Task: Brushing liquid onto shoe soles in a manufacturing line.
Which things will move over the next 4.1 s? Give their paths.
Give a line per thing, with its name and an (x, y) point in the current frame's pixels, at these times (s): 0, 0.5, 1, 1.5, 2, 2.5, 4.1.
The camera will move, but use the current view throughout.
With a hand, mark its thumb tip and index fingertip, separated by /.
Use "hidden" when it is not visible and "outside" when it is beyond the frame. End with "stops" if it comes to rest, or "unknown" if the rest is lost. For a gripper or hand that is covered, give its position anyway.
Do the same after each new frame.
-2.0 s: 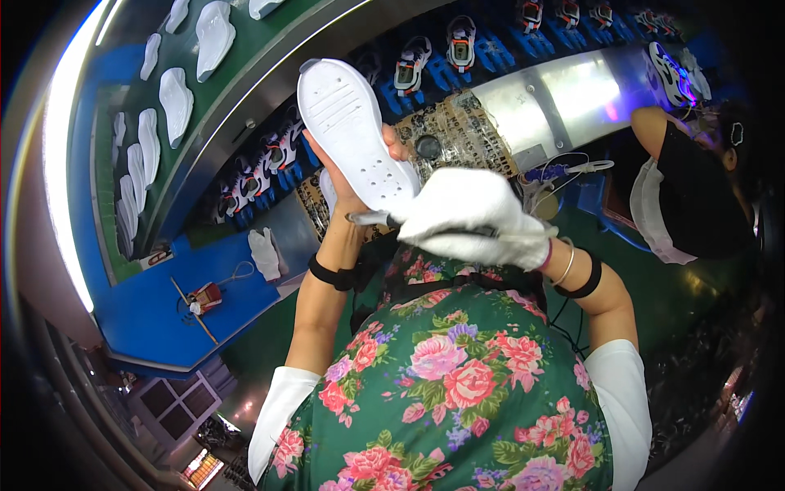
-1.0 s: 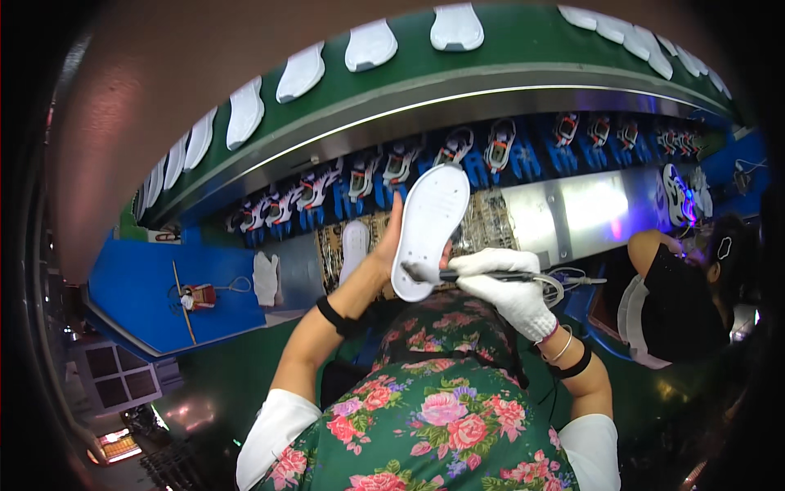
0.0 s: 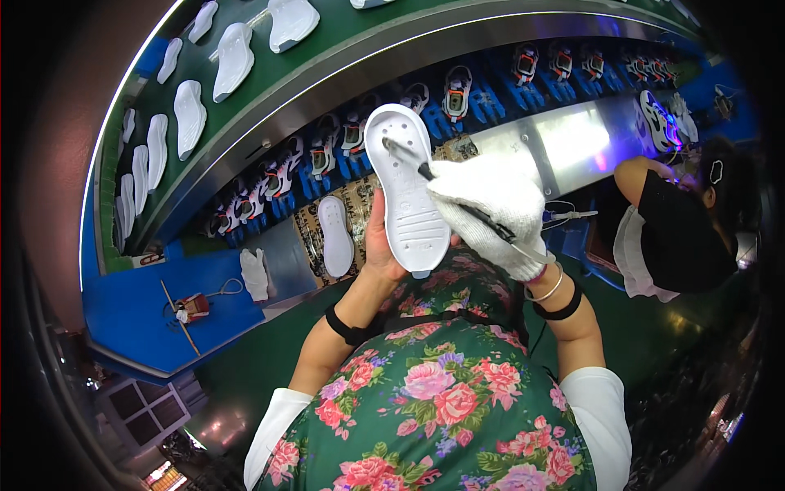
black-handled brush with feed tube: (439, 182) (439, 179) (416, 226) (423, 248) (420, 230) (412, 258) (558, 194)
white shoe sole: (407, 188) (405, 192) (382, 160) (377, 156) (386, 149) (390, 148) outside
left hand: (370, 190)/(422, 175) (378, 194)/(422, 178) (355, 169)/(411, 143) (343, 159)/(404, 140) (338, 147)/(408, 138) (344, 144)/(413, 139) outside
right hand: (448, 207)/(440, 183) (445, 212)/(434, 198) (430, 236)/(421, 219) (421, 254)/(410, 245) (429, 250)/(421, 239) (427, 279)/(417, 274) (557, 198)/(556, 189)

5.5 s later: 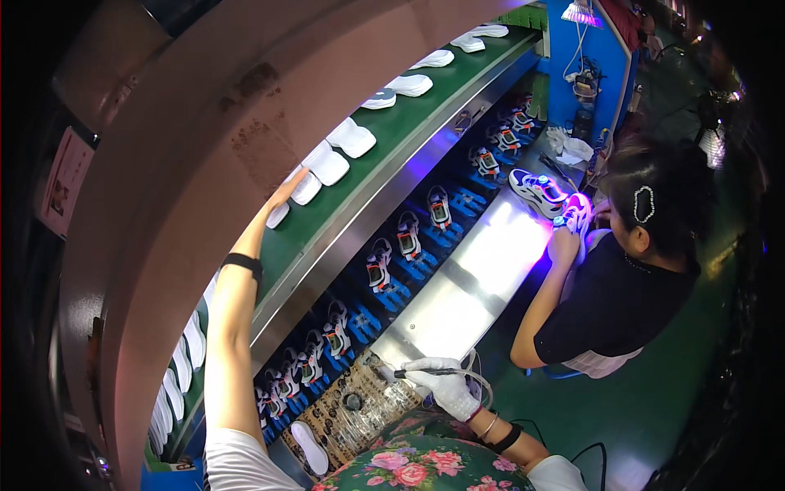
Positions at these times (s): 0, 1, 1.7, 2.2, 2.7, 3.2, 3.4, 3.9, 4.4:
black-handled brush with feed tube: (415, 373) (409, 350) (421, 342) (417, 350) (418, 350) (406, 356) (408, 354) (423, 344) (418, 346)
white shoe sole: (277, 215) (277, 215) (277, 215) (277, 215) (277, 215) (266, 199) (282, 187) (354, 118) (360, 123)
white shoe sole: (378, 99) (369, 99) (342, 103) (357, 103) (372, 99) stops
left hand: (311, 176)/(285, 165) (362, 108)/(368, 89) (328, 96)/(317, 96) (367, 114)/(352, 108) (373, 129)/(366, 106) (289, 219)/(264, 198) (309, 202)/(294, 185) (393, 129)/(373, 110) (367, 144)/(357, 133)
right hand: (412, 376)/(409, 371) (406, 358)/(402, 349) (419, 347)/(416, 339) (414, 354)/(412, 348) (415, 354)/(413, 347) (403, 360)/(399, 355) (405, 357)/(402, 352) (420, 349)/(417, 343) (415, 348)/(410, 343)

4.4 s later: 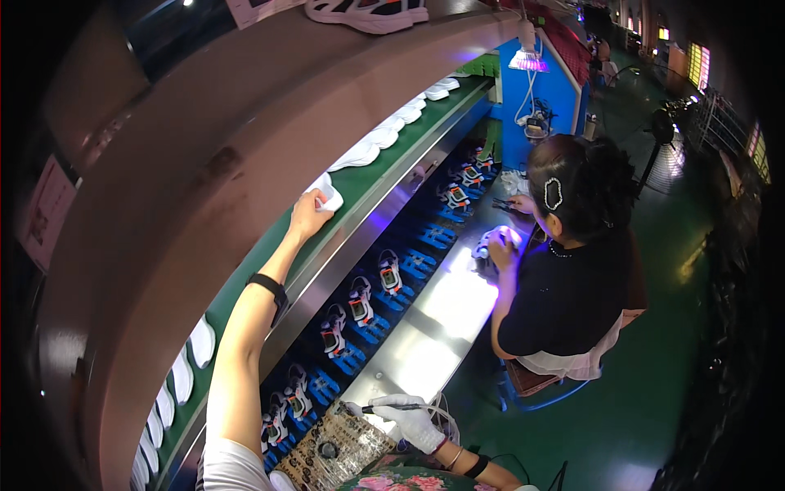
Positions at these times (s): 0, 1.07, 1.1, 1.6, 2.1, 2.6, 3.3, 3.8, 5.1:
black-handled brush with feed tube: (381, 409) (324, 458) (320, 460) outside outside outside outside outside outside
white shoe sole: (324, 194) outside outside outside outside outside outside outside outside
left hand: (330, 216)/(321, 204) outside/(285, 471) outside/(290, 476) outside/(273, 480) outside/(272, 482) outside/(276, 480) (234, 490)/(266, 485) (218, 483)/(244, 466) (279, 479)/(293, 467)
right hand: (378, 411)/(374, 406) (326, 459)/(320, 452) (323, 459)/(316, 452) outside/(259, 490) outside outside outside outside outside

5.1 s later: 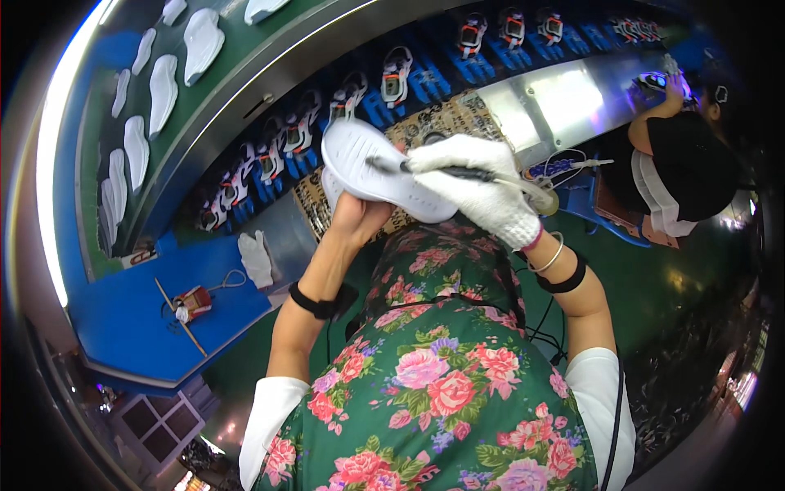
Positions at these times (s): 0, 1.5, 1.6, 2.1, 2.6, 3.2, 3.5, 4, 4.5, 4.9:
black-handled brush with feed tube: (429, 169) (429, 164) (422, 174) (430, 185) (411, 222) (418, 208) (437, 182) (422, 207) (446, 189) (514, 88)
white shoe sole: (383, 174) (380, 153) (378, 151) (374, 111) (366, 119) (385, 108) (404, 108) (418, 97) (419, 94) (457, 127)
left hand: (370, 159)/(396, 146) (345, 161)/(401, 133) (342, 161)/(393, 132) (334, 119)/(401, 93) (320, 125)/(401, 111) (331, 110)/(405, 94) (348, 104)/(419, 99) (364, 90)/(438, 97) (371, 88)/(435, 92) (414, 113)/(469, 121)
right hand: (428, 178)/(421, 162) (431, 192)/(423, 166) (424, 205)/(416, 190) (437, 202)/(429, 182) (419, 234)/(411, 222) (432, 228)/(416, 219) (451, 200)/(443, 188) (431, 230)/(424, 223) (451, 201)/(445, 189) (515, 100)/(515, 84)

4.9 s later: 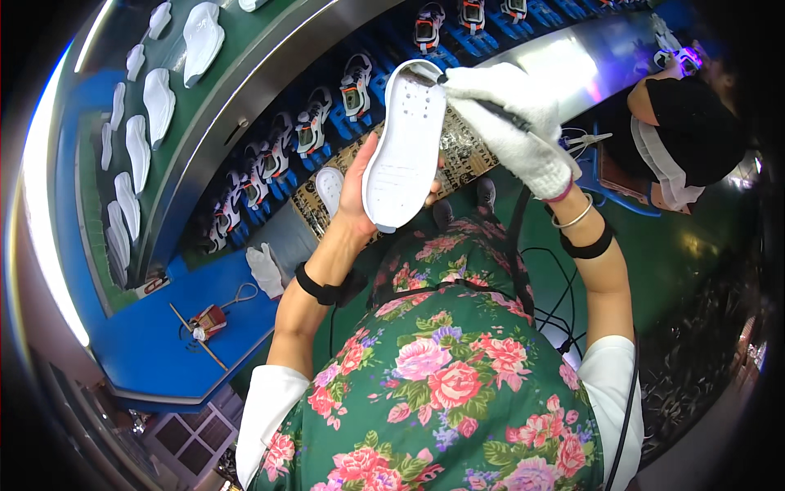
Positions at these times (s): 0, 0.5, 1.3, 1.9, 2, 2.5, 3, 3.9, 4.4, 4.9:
black-handled brush with feed tube: (459, 91) (465, 217) (590, 147) (615, 125) (619, 126) (617, 125) (619, 87) (538, 127) (563, 102) (545, 168)
white shoe sole: (405, 145) (400, 96) outside outside stops
white shoe sole: hidden hidden hidden hidden hidden outside (506, 99) (480, 111) (472, 127) (457, 106)
left hand: (366, 132)/(426, 128) (351, 96)/(414, 82) outside unknown
right hand: (463, 104)/(459, 87) (463, 228)/(457, 213) (594, 151)/(591, 138) (619, 128)/(614, 116) (623, 129)/(620, 117) (618, 130)/(616, 119) (624, 96)/(623, 80) (538, 158)/(534, 127) (566, 129)/(568, 106) (551, 192)/(548, 176)

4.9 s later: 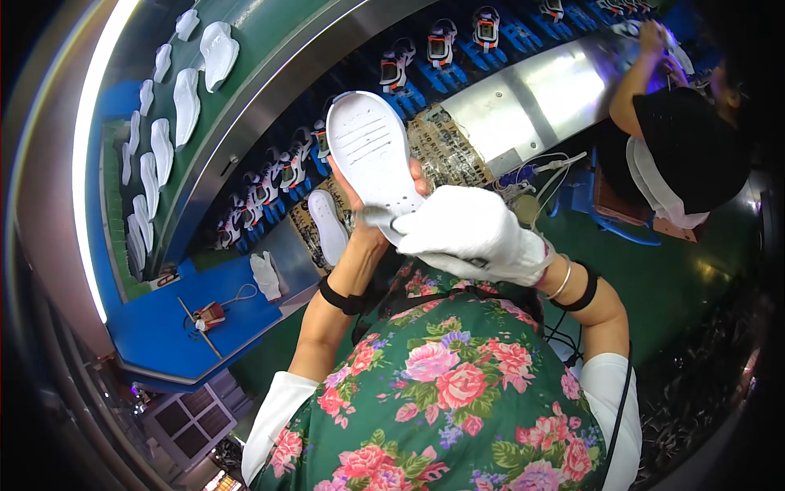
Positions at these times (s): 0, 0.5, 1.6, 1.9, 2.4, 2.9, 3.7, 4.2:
black-handled brush with feed tube: (415, 233) (421, 217) (445, 170) (452, 166) (453, 150) (428, 128) (439, 156) (445, 162)
white shoe sole: (374, 166) (358, 153) (408, 160) (429, 167) (414, 142) (428, 143) (396, 120) (385, 111)
left hand: (322, 164)/(409, 169) (303, 156)/(375, 130) (365, 124)/(431, 133) (422, 167)/(444, 165) (369, 162)/(416, 139) (391, 151)/(443, 133) (364, 125)/(429, 102) (350, 115)/(411, 83)
right hand: (427, 252)/(407, 243) (428, 237)/(416, 227) (454, 183)/(448, 167) (464, 176)/(455, 165) (461, 165)/(454, 147) (445, 166)/(423, 144) (453, 171)/(446, 158) (452, 181)/(447, 164)

